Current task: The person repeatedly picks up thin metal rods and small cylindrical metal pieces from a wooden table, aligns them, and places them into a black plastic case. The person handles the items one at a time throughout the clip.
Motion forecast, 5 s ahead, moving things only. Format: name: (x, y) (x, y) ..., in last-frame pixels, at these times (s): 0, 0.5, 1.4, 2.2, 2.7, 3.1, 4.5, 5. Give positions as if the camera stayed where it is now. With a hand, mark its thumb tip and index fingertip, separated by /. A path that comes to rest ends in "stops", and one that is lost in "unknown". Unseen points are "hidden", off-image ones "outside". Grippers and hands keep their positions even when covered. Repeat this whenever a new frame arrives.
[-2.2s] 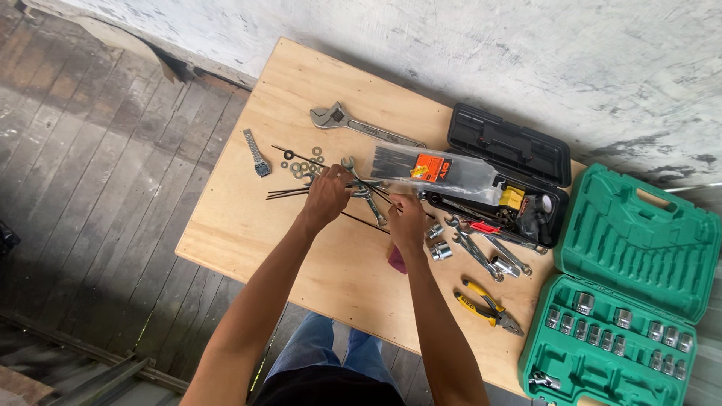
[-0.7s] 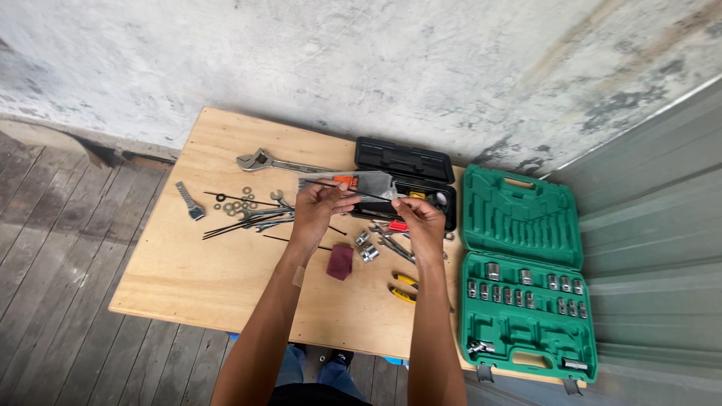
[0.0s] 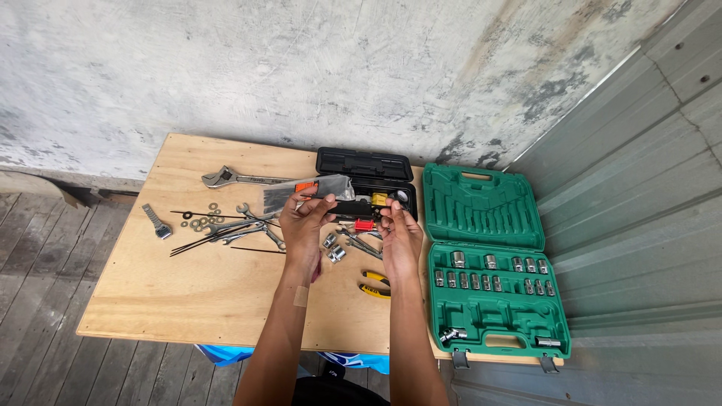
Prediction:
black cable tie: (347, 203) (350, 205) (359, 204) (355, 210) (352, 219) (357, 213) (350, 210) (344, 217)
left hand: (330, 199)/(317, 191) (342, 205)/(338, 198) (327, 203)/(323, 195) (328, 206)/(324, 198) (358, 219)/(352, 214) (326, 207)/(320, 202) (314, 207)/(309, 202) (340, 218)/(334, 213)
right hand: (397, 206)/(388, 203) (381, 208)/(370, 203) (400, 212)/(389, 206) (407, 213)/(396, 206) (366, 220)/(358, 213) (406, 215)/(393, 210) (397, 216)/(389, 205) (360, 220)/(348, 212)

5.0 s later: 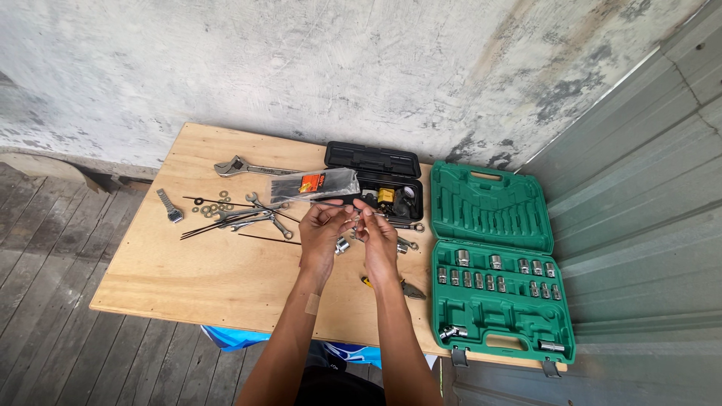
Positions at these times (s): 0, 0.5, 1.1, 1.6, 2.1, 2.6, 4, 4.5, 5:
black cable tie: (351, 208) (364, 204) (392, 181) (379, 182) (346, 181) hidden hidden hidden hidden
black cable tie: (284, 215) (284, 215) (284, 215) (284, 215) (284, 215) (284, 215) (247, 213) (220, 179) (288, 172)
left hand: (347, 208)/(342, 203) (326, 195)/(320, 191) (342, 187)/(333, 166) (324, 206)/(333, 160) (324, 206)/(337, 162) (309, 209)/(307, 172) (247, 206)/(247, 211) (202, 176)/(209, 177) (287, 170)/(282, 167)
right hand: (366, 211)/(356, 203) (396, 202)/(417, 193) (418, 180)/(434, 175) (404, 180)/(417, 175) (358, 176)/(348, 178) (349, 183)/(348, 174) (250, 214)/(250, 209) (250, 186)/(255, 187) (301, 174)/(293, 178)

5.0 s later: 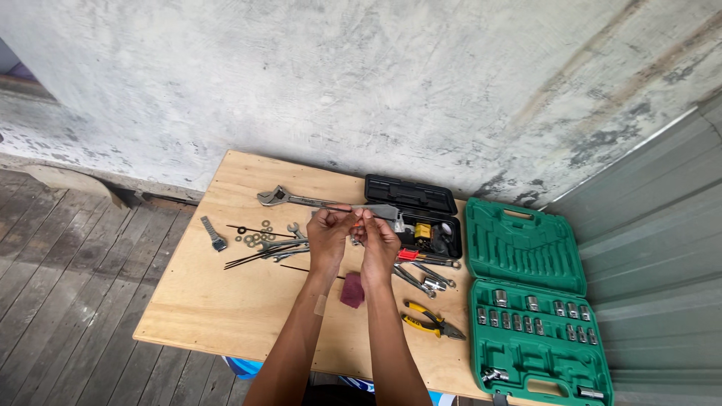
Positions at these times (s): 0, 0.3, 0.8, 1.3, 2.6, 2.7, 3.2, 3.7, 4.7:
black cable tie: (353, 211) (386, 222) (430, 238) (421, 243) (373, 231) (374, 230) (374, 239) (365, 231) (369, 234)
left hand: (356, 210)/(351, 207) (364, 217)/(356, 212) (413, 235)/(410, 229) (405, 240)/(399, 235) (346, 225)/(343, 220) (345, 225)/(342, 219) (376, 239)/(373, 233) (347, 226)/(345, 222) (347, 229)/(345, 225)
right hand: (368, 214)/(360, 217) (430, 228)/(422, 225) (467, 244)/(455, 238) (468, 249)/(456, 245) (418, 238)/(407, 232) (419, 238)/(406, 233) (385, 241)/(377, 233) (414, 241)/(402, 236) (415, 241)/(405, 237)

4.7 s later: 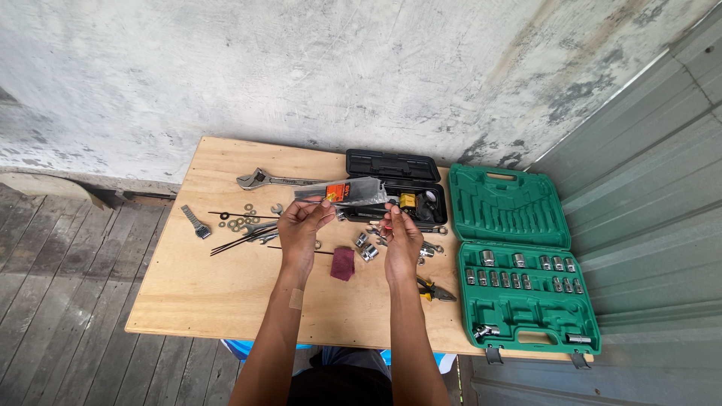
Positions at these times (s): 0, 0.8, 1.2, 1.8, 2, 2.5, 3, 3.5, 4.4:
black cable tie: (350, 206) (382, 208) (419, 187) (412, 192) (390, 186) hidden hidden hidden hidden
left hand: (325, 203)/(323, 199) (351, 198)/(348, 194) (369, 208)/(360, 178) (359, 214)/(368, 170) (363, 213)/(371, 169) (361, 213)/(363, 172) (269, 224)/(265, 205) (235, 241)/(231, 230) (240, 203)/(246, 208)
right hand: (396, 210)/(386, 206) (414, 206)/(423, 196) (449, 188)/(457, 182) (442, 190)/(451, 183) (412, 182)/(421, 174) (386, 183)/(388, 177) (305, 202)/(302, 195) (264, 228)/(262, 224) (274, 213)/(273, 209)

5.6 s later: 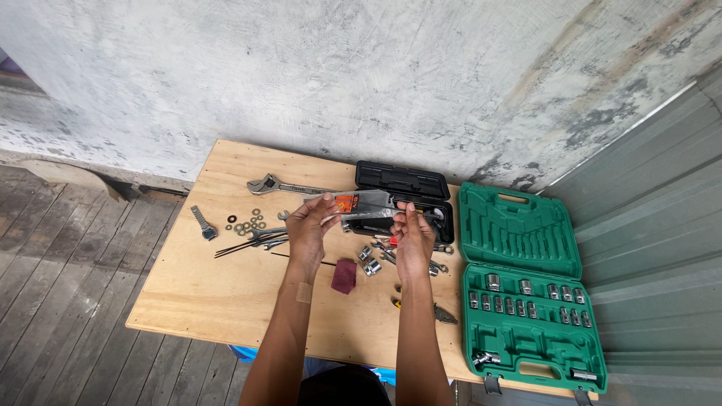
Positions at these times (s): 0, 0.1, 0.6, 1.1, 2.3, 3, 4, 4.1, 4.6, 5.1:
black cable tie: (363, 205) (366, 204) (374, 216) (360, 210) (361, 210) (360, 212) (418, 215) (431, 217) (432, 218) hidden
left hand: (328, 197)/(330, 199) (328, 197)/(330, 198) (374, 212)/(372, 207) (338, 203)/(333, 200) (333, 203)/(327, 195) (351, 209)/(346, 204) (375, 196)/(374, 192) (376, 195)/(376, 191) (373, 235)/(378, 188) (370, 228)/(377, 184)
right hand: (411, 207)/(400, 206) (419, 208)/(407, 206) (392, 215)/(380, 210) (404, 213)/(393, 214) (408, 212)/(397, 210) (379, 214)/(370, 210) (454, 212)/(476, 207) (461, 211)/(483, 207) (458, 206)/(478, 205) (407, 200)/(395, 201)

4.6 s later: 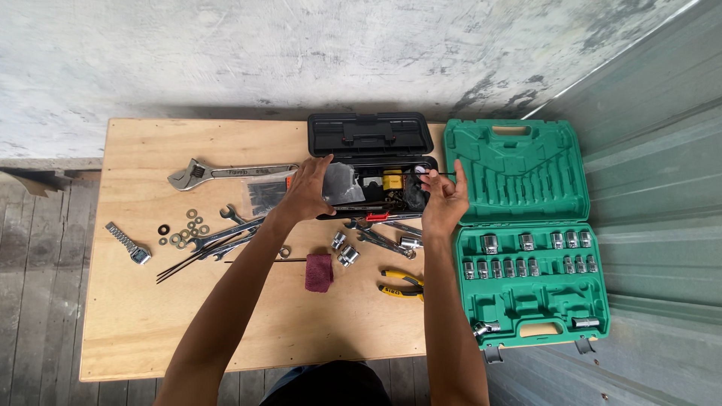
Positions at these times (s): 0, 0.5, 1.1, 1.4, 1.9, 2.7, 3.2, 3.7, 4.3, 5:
black cable tie: (267, 261) (267, 261) (267, 261) (267, 261) (237, 268) (215, 247) (251, 198) (311, 205) (304, 211) (297, 228)
left hand: (334, 215)/(330, 154) (329, 209)/(328, 151) (288, 210)/(275, 174) (204, 249)/(193, 231) (231, 277)/(224, 263) (194, 254)/(188, 252) (202, 206)/(209, 205) (263, 205)/(268, 202) (269, 213)/(255, 202) (309, 230)/(302, 216)
right hand: (432, 171)/(458, 160) (366, 172)/(354, 170) (321, 179)/(316, 171) (253, 219)/(246, 212) (254, 266)/(252, 265) (246, 242)/(247, 235) (309, 187)/(306, 187) (350, 204)/(347, 192) (374, 206)/(362, 198) (327, 221)/(311, 217)

